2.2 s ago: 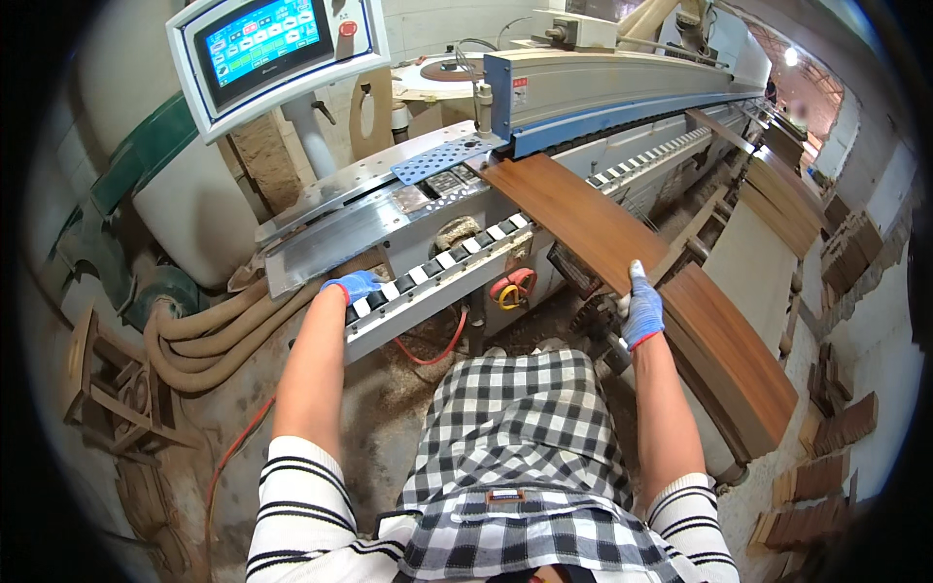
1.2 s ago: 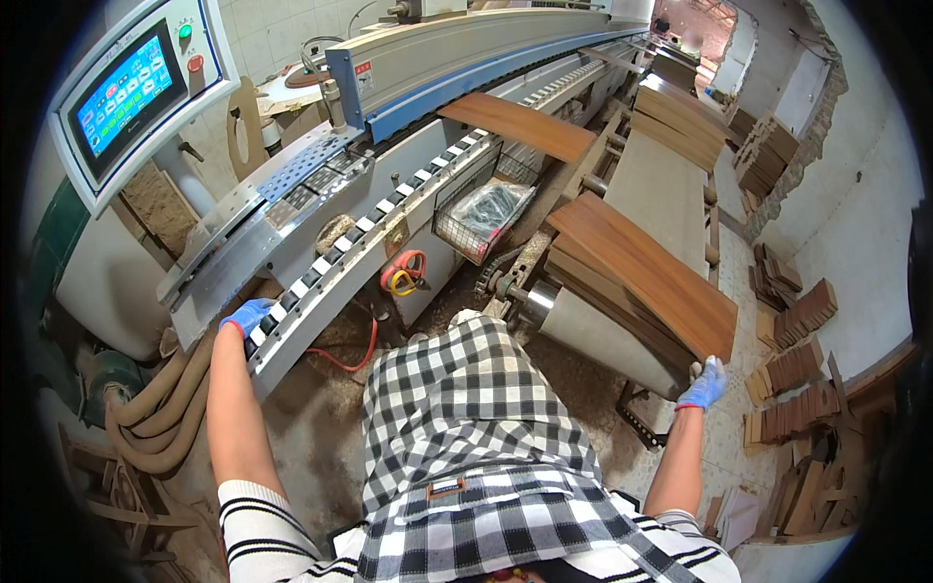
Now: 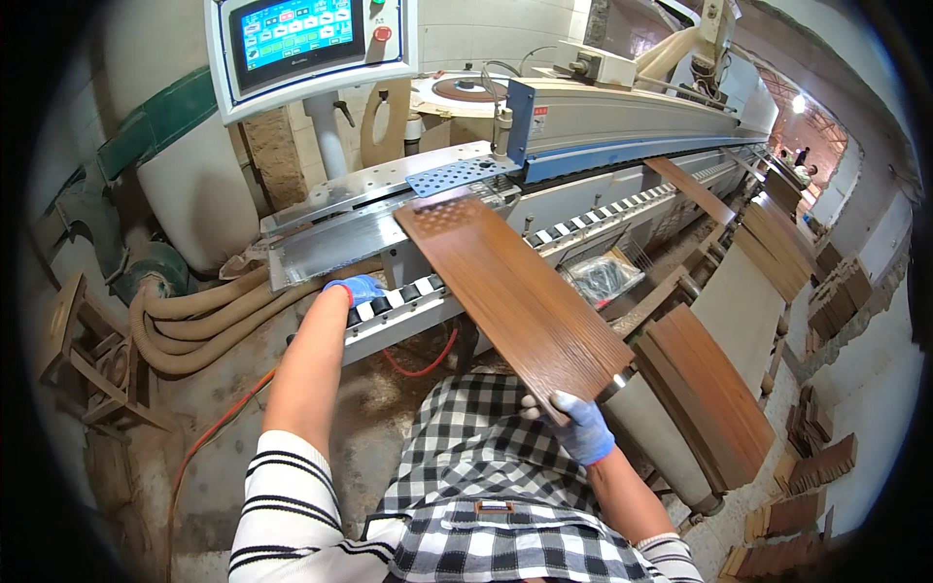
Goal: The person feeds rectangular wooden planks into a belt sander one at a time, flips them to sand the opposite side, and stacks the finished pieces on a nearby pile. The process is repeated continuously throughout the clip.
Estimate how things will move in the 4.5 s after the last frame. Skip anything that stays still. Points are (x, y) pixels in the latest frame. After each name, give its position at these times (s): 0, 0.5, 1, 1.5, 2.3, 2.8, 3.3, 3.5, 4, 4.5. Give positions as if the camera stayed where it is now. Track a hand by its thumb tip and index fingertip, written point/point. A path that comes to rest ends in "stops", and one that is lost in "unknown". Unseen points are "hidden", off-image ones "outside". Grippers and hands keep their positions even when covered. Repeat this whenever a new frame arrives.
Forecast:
brown wooden plank: (513, 299) (464, 289) (504, 272) (576, 250) (685, 214) stops
brown wooden plank: (714, 382) (714, 382) (714, 382) (714, 382) (716, 387) (708, 393) (651, 343) (581, 313) (460, 285) (480, 282)
right hand: (559, 396)/(541, 383) (472, 392)/(460, 388) (530, 356)/(520, 347) (611, 302)/(604, 310) (753, 470)/(756, 471) (698, 485)/(691, 479) (667, 467)/(660, 447) (630, 428)/(616, 406) (490, 390)/(479, 381) (500, 374)/(496, 362)

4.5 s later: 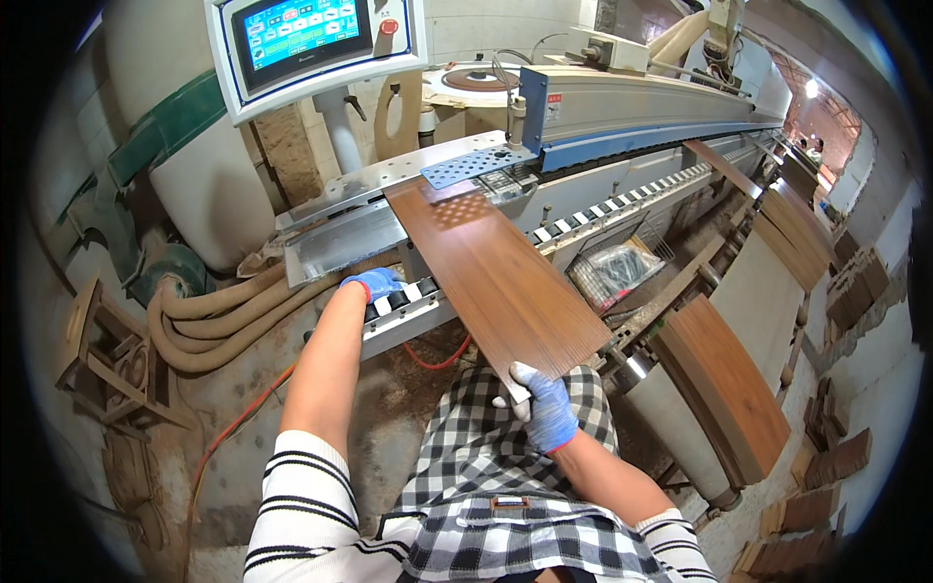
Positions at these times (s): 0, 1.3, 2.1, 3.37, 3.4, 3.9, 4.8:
brown wooden plank: (496, 277) (757, 160) stops
brown wooden plank: (732, 376) (732, 375) (725, 395) (477, 283) (477, 283) (516, 270) (703, 192)
right hand: (520, 367)/(516, 355) (760, 451)/(770, 451) (715, 479)/(707, 476) (500, 381)/(493, 368) (500, 380)/(493, 368) (544, 349)/(542, 338) (704, 363)/(703, 354)

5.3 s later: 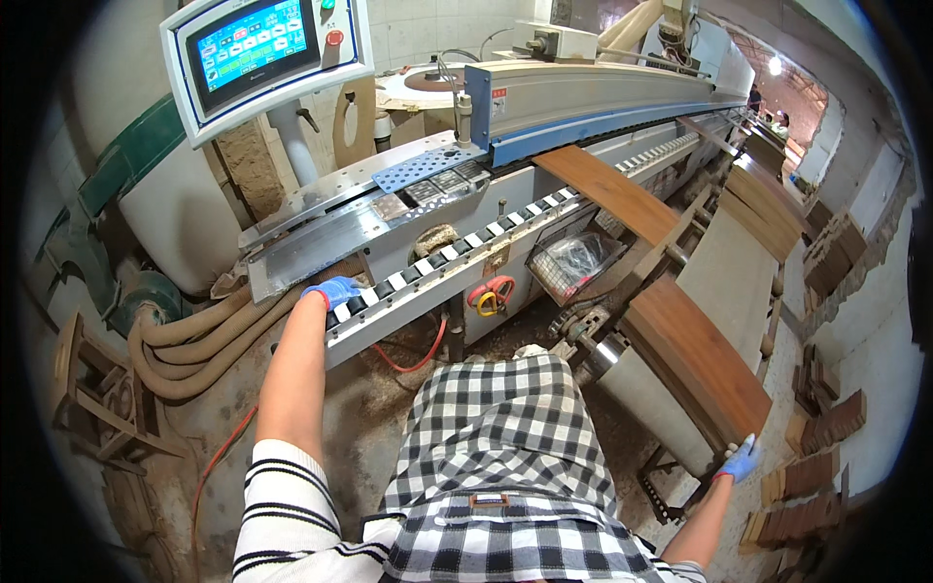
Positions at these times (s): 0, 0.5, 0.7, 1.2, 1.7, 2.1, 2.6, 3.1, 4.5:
brown wooden plank: (704, 354) (690, 370) (681, 361) (524, 291) (433, 277) (438, 269) (485, 248) (551, 221) (644, 180)
right hand: (752, 435)/(757, 435) (702, 460)/(693, 453) (687, 462)/(684, 446) (605, 401)/(589, 378) (477, 372)/(468, 379) (483, 357)/(479, 370) (535, 320)/(527, 330) (616, 270)/(597, 282) (698, 460)/(691, 458)

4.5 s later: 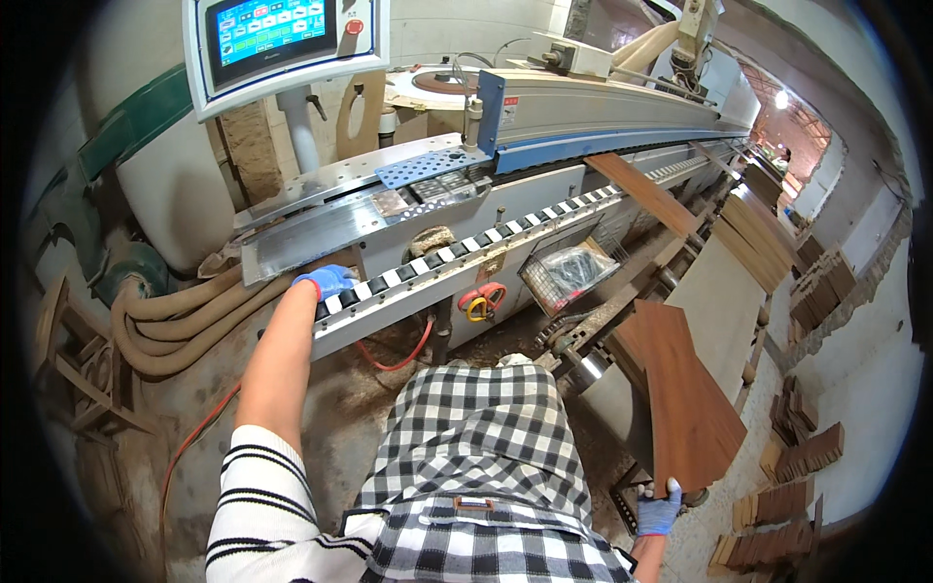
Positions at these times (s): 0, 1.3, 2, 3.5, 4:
brown wooden plank: (679, 394) (446, 306) (511, 255) (644, 192) (644, 192)
brown wooden plank: (723, 415) (723, 415) (723, 415) (682, 379) (675, 397)
left hand: (355, 286)/(358, 279) (605, 520)/(579, 516) (385, 243)/(396, 229) (359, 290)/(356, 288) (359, 288)/(357, 287)
right hand: (674, 479)/(668, 477) (496, 358)/(485, 355) (553, 310)/(548, 307) (723, 458)/(728, 462) (670, 480)/(663, 477)

